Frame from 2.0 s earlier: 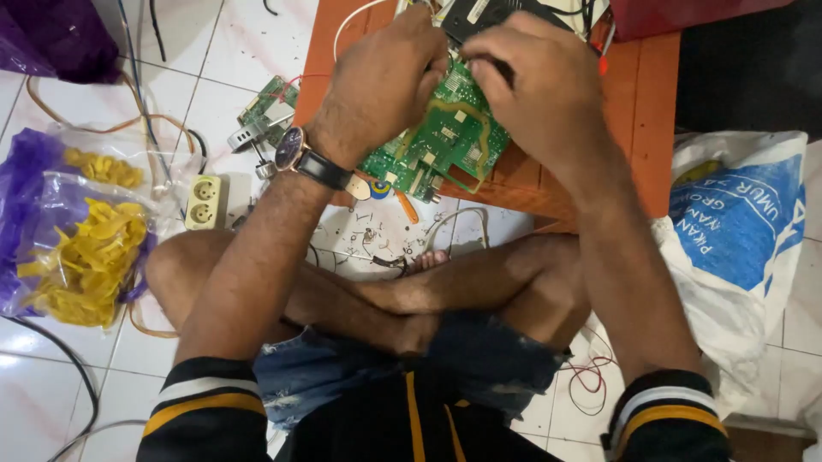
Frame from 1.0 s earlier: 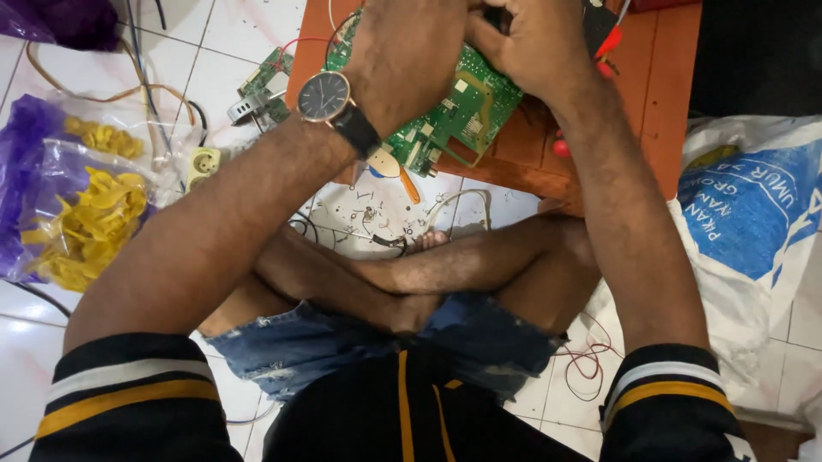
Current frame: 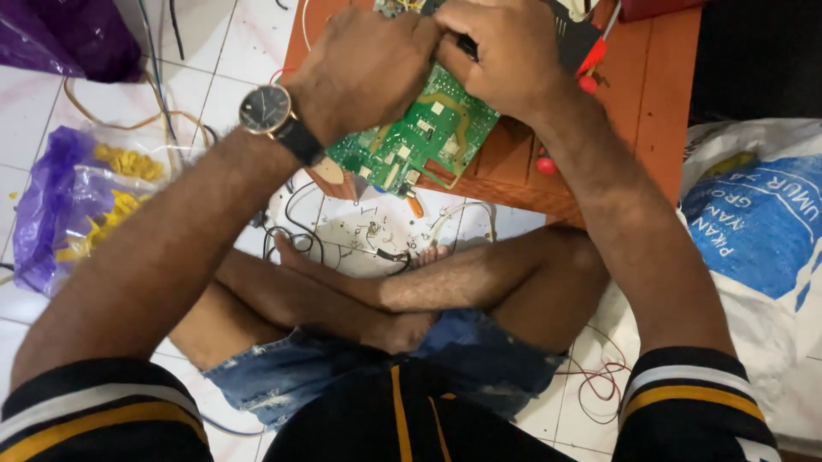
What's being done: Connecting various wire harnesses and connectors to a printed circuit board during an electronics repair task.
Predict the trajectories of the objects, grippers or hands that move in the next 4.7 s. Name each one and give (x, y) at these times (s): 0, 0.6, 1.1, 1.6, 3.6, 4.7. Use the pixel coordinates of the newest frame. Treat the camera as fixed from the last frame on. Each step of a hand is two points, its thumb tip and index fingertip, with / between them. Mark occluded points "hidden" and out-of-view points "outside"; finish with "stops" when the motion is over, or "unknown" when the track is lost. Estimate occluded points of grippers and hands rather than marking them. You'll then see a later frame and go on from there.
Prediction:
left hand: (426, 45)/(415, 45) (412, 57)/(407, 30) (424, 45)/(431, 22) (422, 44)/(418, 42) unknown
right hand: (441, 42)/(450, 45) (434, 43)/(434, 36) (436, 41)/(441, 32) (433, 30)/(454, 29) (432, 40)/(449, 39) (488, 25)/(485, 21)

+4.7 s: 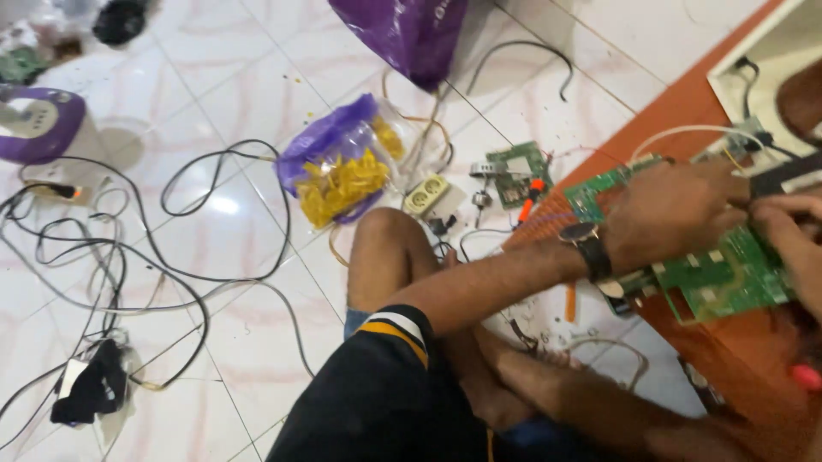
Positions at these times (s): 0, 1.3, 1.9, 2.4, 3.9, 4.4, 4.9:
left hand: (743, 206)/(735, 207) (747, 213)/(726, 221) (746, 217)/(732, 220) (745, 214)/(727, 217) (713, 211)/(703, 215) (713, 216)/(710, 217) (700, 215)/(700, 219)
right hand: (764, 217)/(762, 212) (755, 226)/(750, 217) (757, 225)/(754, 217) (759, 225)/(754, 217) (744, 226)/(750, 229) (738, 226)/(741, 229) (735, 230)/(738, 233)

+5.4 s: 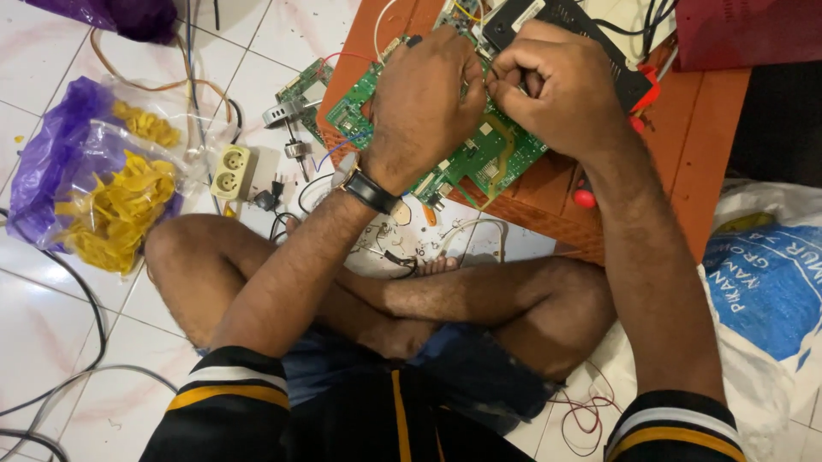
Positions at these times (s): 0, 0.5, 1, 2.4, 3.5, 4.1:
large green circuit board: (475, 149) (475, 149) (475, 149) (475, 149) (494, 135) (493, 139)
thin black wire: (489, 69) (496, 61) (495, 67) (510, 60) hidden hidden
left hand: (471, 77)/(466, 80) (466, 78)/(480, 66) (471, 83)/(474, 82) (476, 80)/(478, 74) (469, 73)/(508, 32) (483, 74)/(505, 61)
right hand: (499, 87)/(499, 85) (500, 80)/(505, 77) (497, 85)/(504, 83) (511, 78)/(515, 73) (527, 38)/(543, 66) (529, 39)/(539, 73)

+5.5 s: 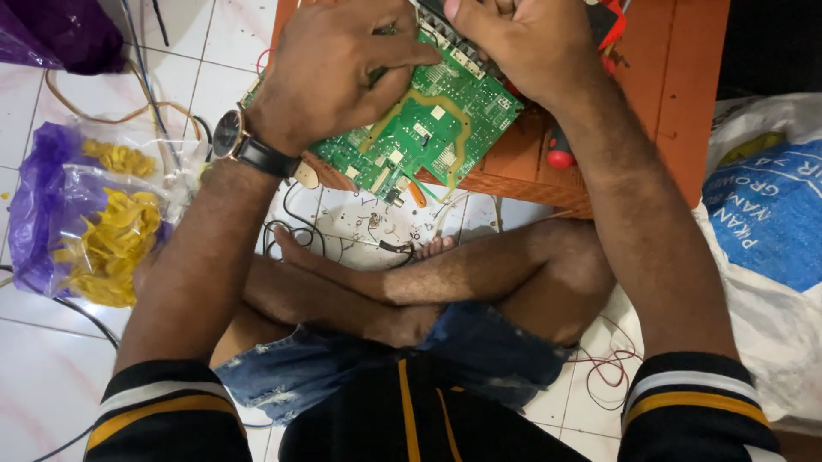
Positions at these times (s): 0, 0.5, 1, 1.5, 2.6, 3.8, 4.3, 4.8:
large green circuit board: (414, 118) (418, 120) (422, 123) (425, 128) (422, 138) stops
thin black wire: hidden hidden hidden hidden (461, 59) (470, 73) hidden hidden
left hand: (403, 61)/(431, 61) (404, 68)/(420, 59) (412, 66)/(430, 52) (427, 58)/(423, 57) (422, 48)/(421, 53) (457, 85)/(448, 81) (456, 78)/(457, 67) (435, 90)/(429, 82)
right hand: (460, 3)/(491, 41) (461, 6)/(491, 42) (460, 9)/(479, 32) (461, 16)/(489, 41) (477, 15)/(489, 47) (484, 81)/(485, 85) (484, 72)/(483, 75) (480, 78)/(481, 83)

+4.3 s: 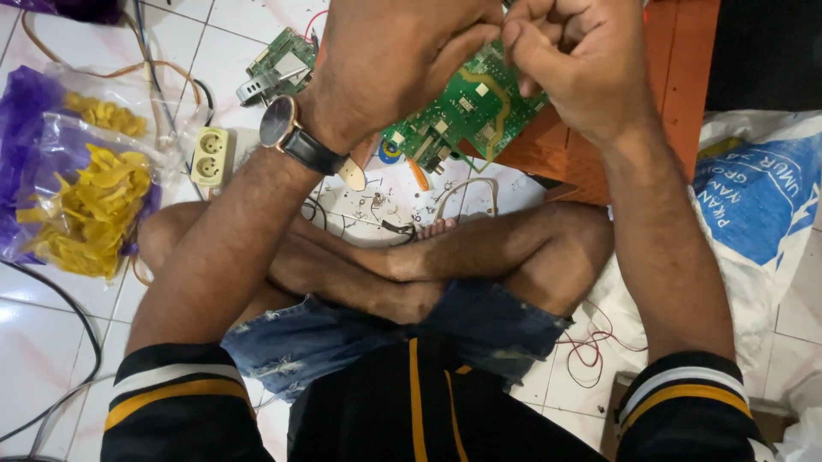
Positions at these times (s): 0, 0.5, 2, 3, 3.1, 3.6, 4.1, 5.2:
left hand: (485, 35)/(488, 22) (456, 49)/(450, 39) (449, 25)/(440, 20) (458, 18)/(446, 13) (457, 19)/(446, 12) (458, 31)/(441, 21) (451, 26)/(440, 29) (458, 29)/(445, 35)
right hand: (508, 33)/(508, 37) (501, 41)/(502, 47) (503, 16)/(500, 11) (482, 27)/(478, 12) (480, 27)/(477, 13) (477, 26)/(476, 26) (482, 17)/(480, 10) (481, 31)/(490, 32)

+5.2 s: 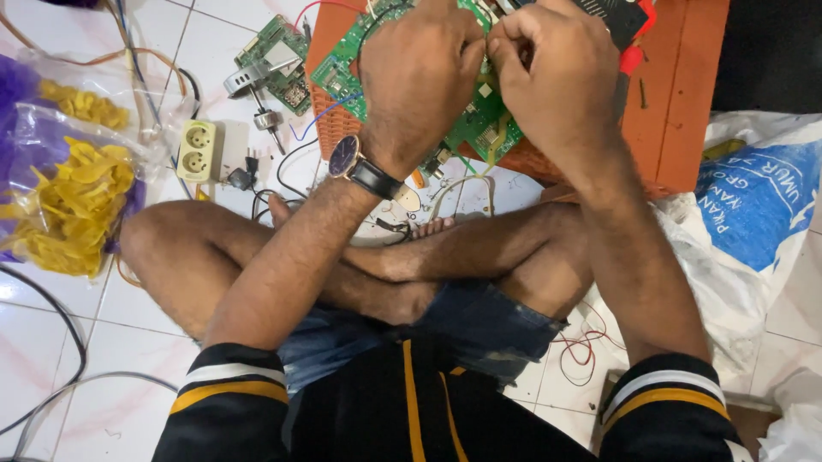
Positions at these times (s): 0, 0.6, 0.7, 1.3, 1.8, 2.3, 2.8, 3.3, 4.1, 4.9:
thin white wire: (369, 8) (366, 4) (367, 2) outside outside outside outside hidden hidden hidden
left hand: (475, 40)/(462, 46) (482, 45)/(470, 36) (483, 42)/(470, 36) (467, 28)/(462, 18) (478, 28)/(473, 7) (476, 29)/(464, 26) (464, 22)/(450, 23) (481, 33)/(491, 12) (466, 15)/(449, 26) (465, 33)/(451, 52)
right hand: (496, 43)/(505, 44) (499, 35)/(484, 39) (498, 33)/(484, 40) (486, 34)/(484, 22) (494, 18)/(496, 25) (480, 38)/(481, 13) (482, 34)/(488, 29) (492, 33)/(497, 31) (488, 29)/(494, 26) (493, 10)/(507, 29)

